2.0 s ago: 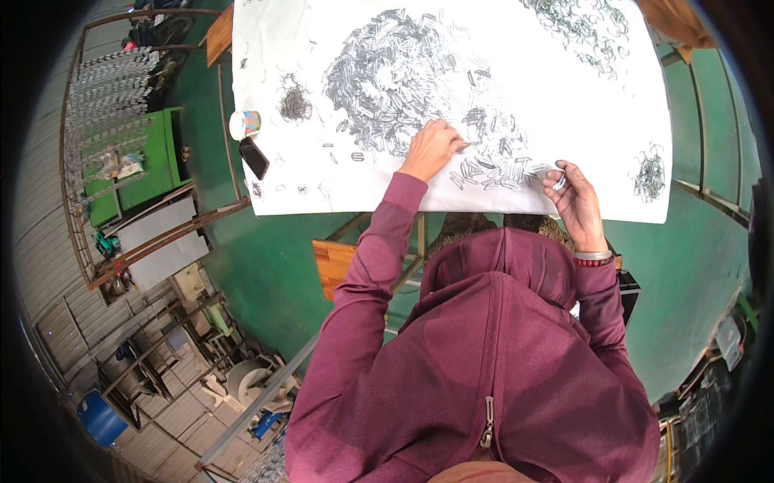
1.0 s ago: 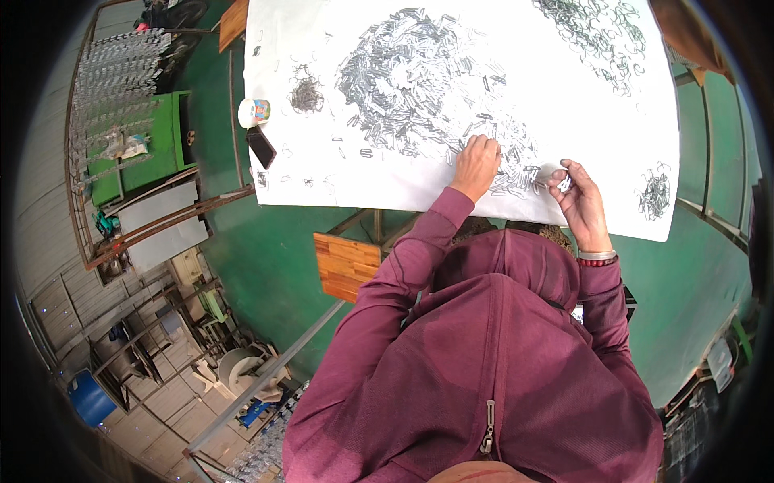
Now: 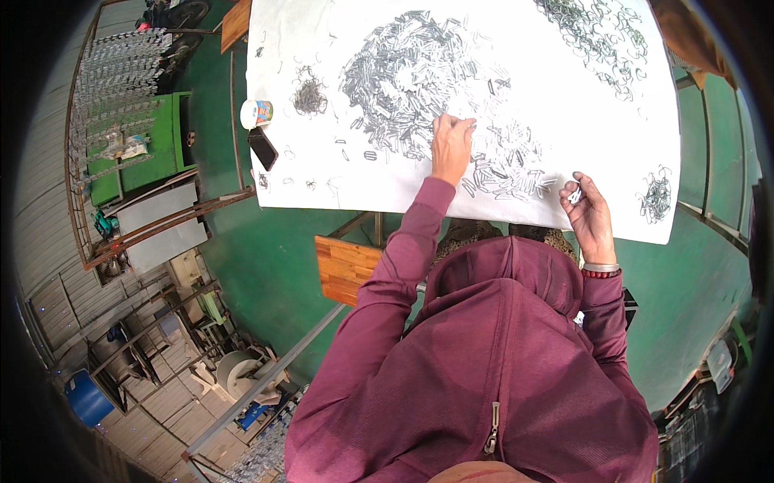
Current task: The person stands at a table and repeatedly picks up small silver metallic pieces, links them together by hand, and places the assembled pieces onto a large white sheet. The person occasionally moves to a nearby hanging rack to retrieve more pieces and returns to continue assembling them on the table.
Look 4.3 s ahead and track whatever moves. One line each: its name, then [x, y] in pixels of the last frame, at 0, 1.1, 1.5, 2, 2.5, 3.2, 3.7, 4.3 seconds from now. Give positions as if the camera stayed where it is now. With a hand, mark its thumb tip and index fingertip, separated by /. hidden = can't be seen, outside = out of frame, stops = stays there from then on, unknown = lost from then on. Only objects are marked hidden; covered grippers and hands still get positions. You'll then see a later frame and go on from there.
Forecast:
bunch of small silver metal clips: [574, 194] [580, 196] [577, 187] [580, 195] [568, 187] [596, 191] [592, 182] [605, 191]
left hand: [471, 131]/[476, 123] [479, 148]/[502, 133] [459, 131]/[480, 108] [499, 121]/[509, 109] [511, 100]/[509, 95] [509, 141]/[508, 134] [495, 141]/[492, 132] [475, 172]/[477, 145]
right hand: [586, 179]/[574, 175] [589, 177]/[582, 185] [587, 169]/[580, 175] [588, 178]/[582, 172] [580, 172]/[568, 168] [599, 177]/[594, 181] [595, 168]/[590, 173] [608, 174]/[604, 181]

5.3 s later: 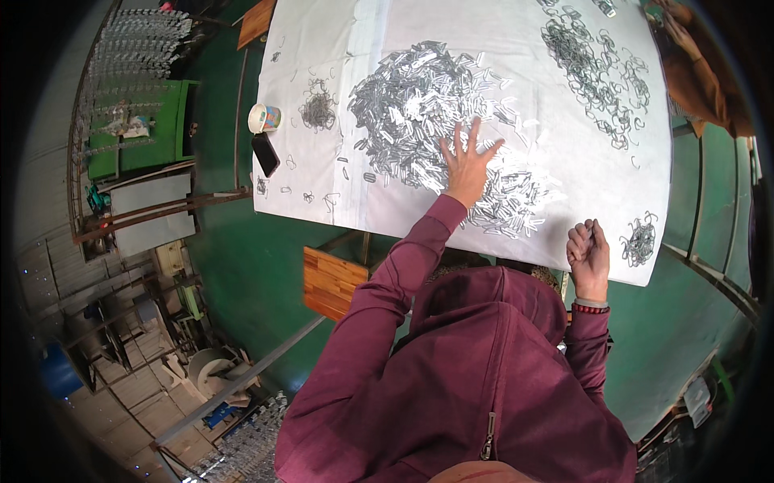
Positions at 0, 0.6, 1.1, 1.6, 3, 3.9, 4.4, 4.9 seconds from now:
bunch of small silver metal clips: [591, 237] [593, 233] [582, 221] [584, 225] [565, 219] [573, 233] [531, 203] [570, 233]
left hand: [474, 160]/[498, 137] [433, 163]/[453, 129] [439, 204]/[458, 177] [436, 193]/[445, 160] [458, 161]/[456, 159] [470, 158]/[470, 152] [469, 145]/[475, 134] [434, 166]/[450, 155]
right hand: [595, 219]/[590, 226] [596, 216]/[591, 222] [584, 204]/[580, 212] [586, 207]/[582, 215] [572, 204]/[563, 207] [581, 212]/[573, 218] [544, 189]/[532, 189] [578, 214]/[570, 218]

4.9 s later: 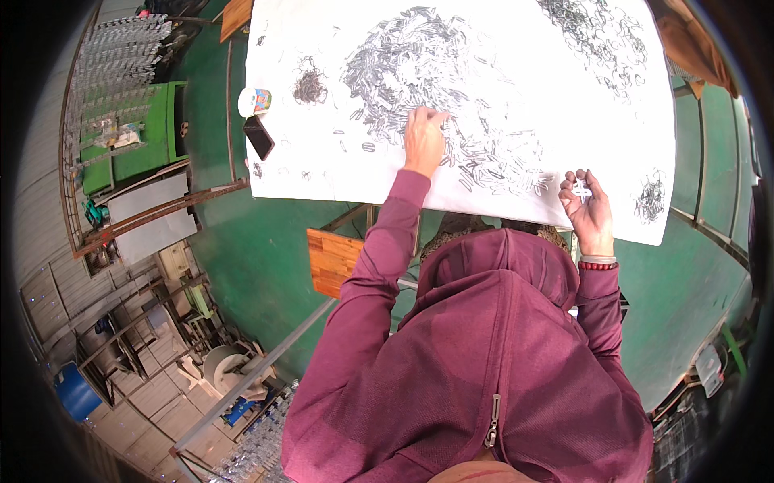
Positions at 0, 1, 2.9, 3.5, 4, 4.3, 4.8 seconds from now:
left hand: [435, 130]/[450, 118] [449, 130]/[443, 126] [427, 133]/[433, 115] [417, 137]/[431, 109] [400, 159]/[412, 140] [423, 166]/[433, 141] [426, 166]/[441, 148]
right hand: [588, 170]/[581, 173] [582, 165]/[580, 183] [580, 166]/[580, 183] [576, 163]/[577, 180] stops

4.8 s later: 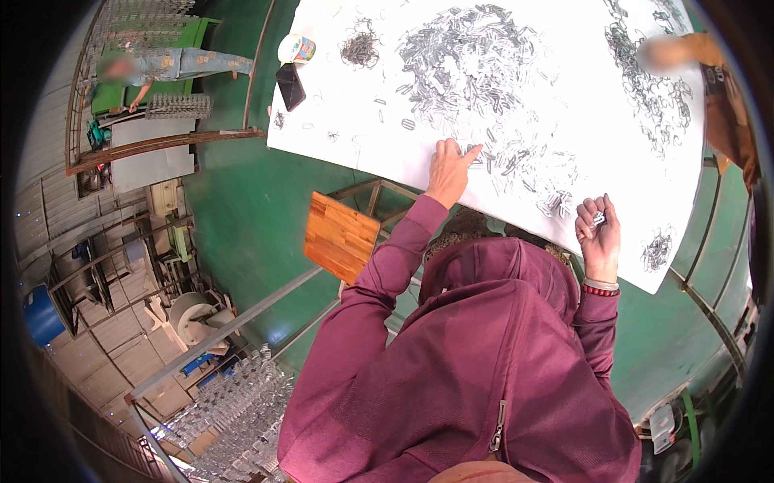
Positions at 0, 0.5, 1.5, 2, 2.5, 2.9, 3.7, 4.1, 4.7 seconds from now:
bunch of small silver metal clips: [599, 219] [600, 217] [537, 192] [571, 189] [564, 205] [574, 211] [541, 154] [571, 203] [558, 200]
left hand: [461, 159]/[479, 146] [419, 132]/[421, 110] [472, 131]/[473, 129] [428, 152]/[432, 125] [462, 124]/[460, 115] [464, 141]/[459, 134] [480, 126]/[480, 117] [448, 133]/[445, 128] [466, 138]/[462, 133]
right hand: [605, 195]/[602, 209] [606, 198]/[601, 201] [550, 173]/[539, 174] [570, 157]/[572, 181] [568, 168]/[570, 194] [579, 178]/[580, 203] [553, 138]/[540, 141] [581, 178]/[578, 195] [567, 175]/[563, 190]

